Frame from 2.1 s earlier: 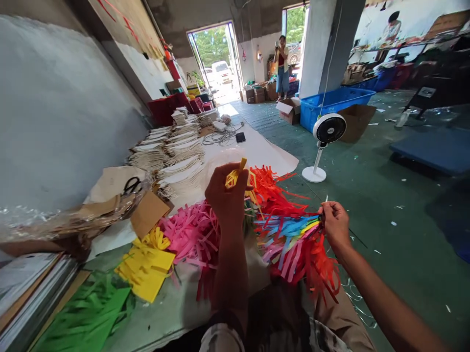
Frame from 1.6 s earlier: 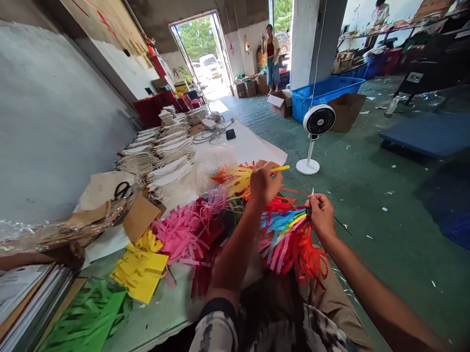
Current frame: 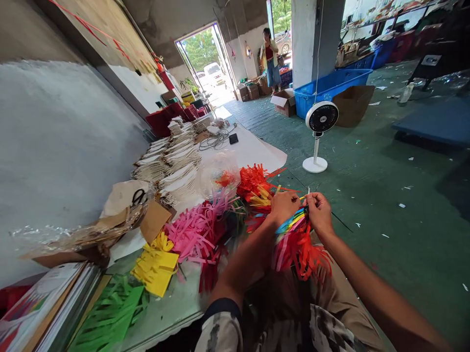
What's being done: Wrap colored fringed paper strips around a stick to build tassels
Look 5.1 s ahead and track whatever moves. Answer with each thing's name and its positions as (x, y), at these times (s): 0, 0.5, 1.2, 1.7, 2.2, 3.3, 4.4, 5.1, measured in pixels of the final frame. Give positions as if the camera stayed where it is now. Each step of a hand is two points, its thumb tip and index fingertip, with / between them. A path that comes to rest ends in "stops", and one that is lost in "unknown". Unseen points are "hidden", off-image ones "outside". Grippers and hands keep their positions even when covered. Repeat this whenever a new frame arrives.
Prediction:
yellow paper tassel: (272, 200) (271, 199) (269, 197) (271, 195) (271, 199) (274, 198) (280, 200) (281, 199)
left hand: (297, 199)/(300, 201) (294, 198)/(295, 198) (292, 194)/(294, 195) (294, 196)/(296, 196) (298, 195)/(301, 191) (296, 200)/(296, 193) (280, 236)/(285, 236) (240, 219)/(242, 220)
right hand: (306, 193)/(306, 200) (307, 193)/(306, 199) (300, 202)/(301, 207) (300, 197)/(300, 204) (301, 197)/(300, 204) (309, 194)/(308, 198) (320, 194)/(322, 196) (324, 192)/(326, 197)

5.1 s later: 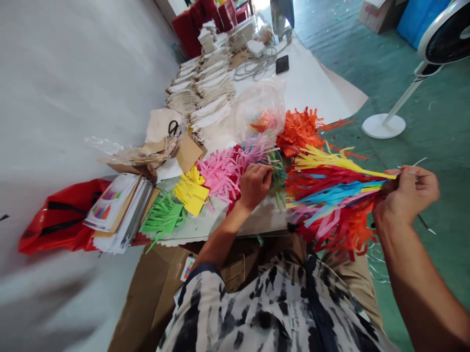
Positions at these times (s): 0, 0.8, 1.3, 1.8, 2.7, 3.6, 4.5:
yellow paper tassel: (330, 161) (325, 162) (328, 165) (327, 162) (327, 162) (318, 155) (317, 158)
left hand: (273, 173)/(275, 174) (271, 163)/(280, 161) (361, 164)/(369, 159) (353, 175)/(361, 171) (363, 163)/(354, 168) (353, 174)/(347, 177) (244, 173)/(247, 177)
right hand: (411, 166)/(407, 173) (403, 163)/(400, 168) (403, 159)/(394, 166) (402, 159)/(389, 164) (378, 164)/(373, 163) (375, 165)/(375, 168) (371, 164)/(373, 167)

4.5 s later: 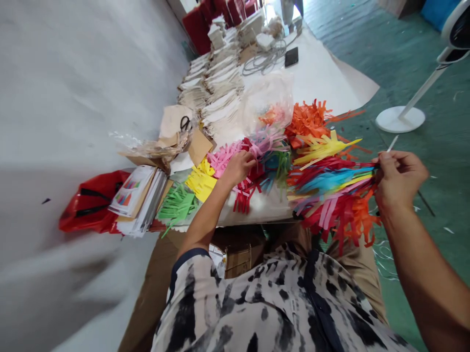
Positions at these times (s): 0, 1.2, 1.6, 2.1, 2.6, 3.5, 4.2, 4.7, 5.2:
light pink paper tassel: (258, 147) (340, 145) (342, 148) (340, 149) (333, 150) (340, 151) (346, 153) (343, 156) (337, 157)
left hand: (251, 164)/(254, 168) (371, 147)/(372, 145) (372, 149)/(369, 149) (375, 160)/(370, 152) (369, 161)/(369, 154) unknown
right hand: (378, 152)/(380, 156) (384, 150)/(377, 154) (380, 153)/(378, 151) (377, 156)/(374, 155) (378, 159)/(373, 157) (381, 149)/(369, 157) (378, 151)/(365, 162) (375, 154)/(365, 161) (379, 151)/(367, 157)

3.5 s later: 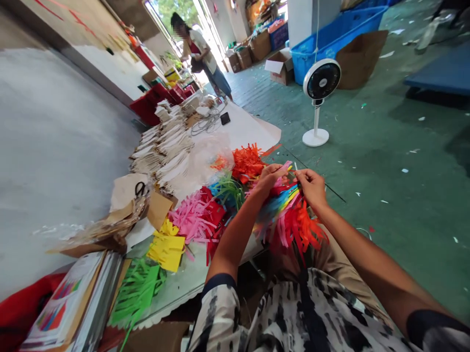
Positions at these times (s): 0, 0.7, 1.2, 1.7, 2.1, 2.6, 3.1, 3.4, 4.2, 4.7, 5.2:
yellow paper tassel: (254, 187) (254, 187) (254, 187) (254, 187) (254, 187) (254, 187) (257, 184) (259, 183) (264, 175) (268, 178) (267, 179)
light pink paper tassel: (266, 183) (267, 184) (269, 185) (266, 187) (279, 187) (276, 195) (270, 196) (269, 195) (279, 188) (287, 187) (288, 186)

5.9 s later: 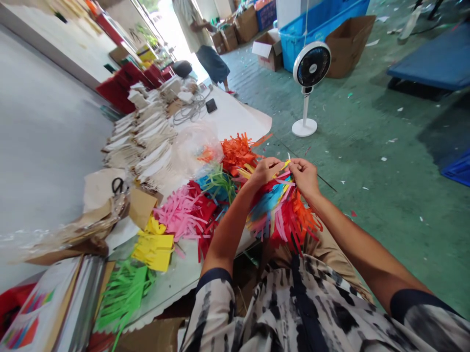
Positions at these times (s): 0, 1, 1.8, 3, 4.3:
yellow paper tassel: (258, 172) (255, 172) (254, 173) (262, 173) (277, 176)
light pink paper tassel: (279, 178) hidden hidden (267, 184) hidden
light green paper tassel: (220, 184) (220, 184) (220, 184) (221, 183) (254, 169)
left hand: (288, 165)/(281, 170) (281, 160)/(278, 160) (285, 159)/(283, 160) (227, 200)/(232, 204) (286, 169)/(281, 167)

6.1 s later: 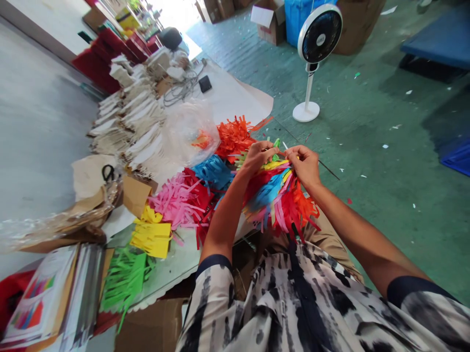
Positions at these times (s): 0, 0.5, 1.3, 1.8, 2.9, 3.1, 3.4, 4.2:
multicolored paper tassel bundle on a stick: (281, 194) (281, 195) (282, 196) (285, 189) (271, 181) (265, 181) (259, 185) (253, 189)
yellow paper tassel: (275, 165) (274, 167) (274, 167) (274, 168) (228, 185) (224, 186) (210, 191) (212, 198)
light green paper tassel: (256, 154) (257, 156) (258, 157) (259, 152) (228, 164) (221, 166) (213, 169) (214, 175)
left hand: (280, 150)/(273, 157) (282, 151)/(277, 156) (286, 145)/(279, 149) (297, 152)/(290, 141) (253, 159)/(245, 164) (243, 163)/(243, 163) (231, 166)/(231, 165) (230, 175)/(232, 165)
right hand: (285, 151)/(286, 155) (281, 152)/(285, 159) (283, 154)/(284, 158) (289, 144)/(289, 147) (239, 132)/(258, 127) (231, 137)/(251, 131) (221, 145)/(245, 137) (208, 156)/(228, 151)

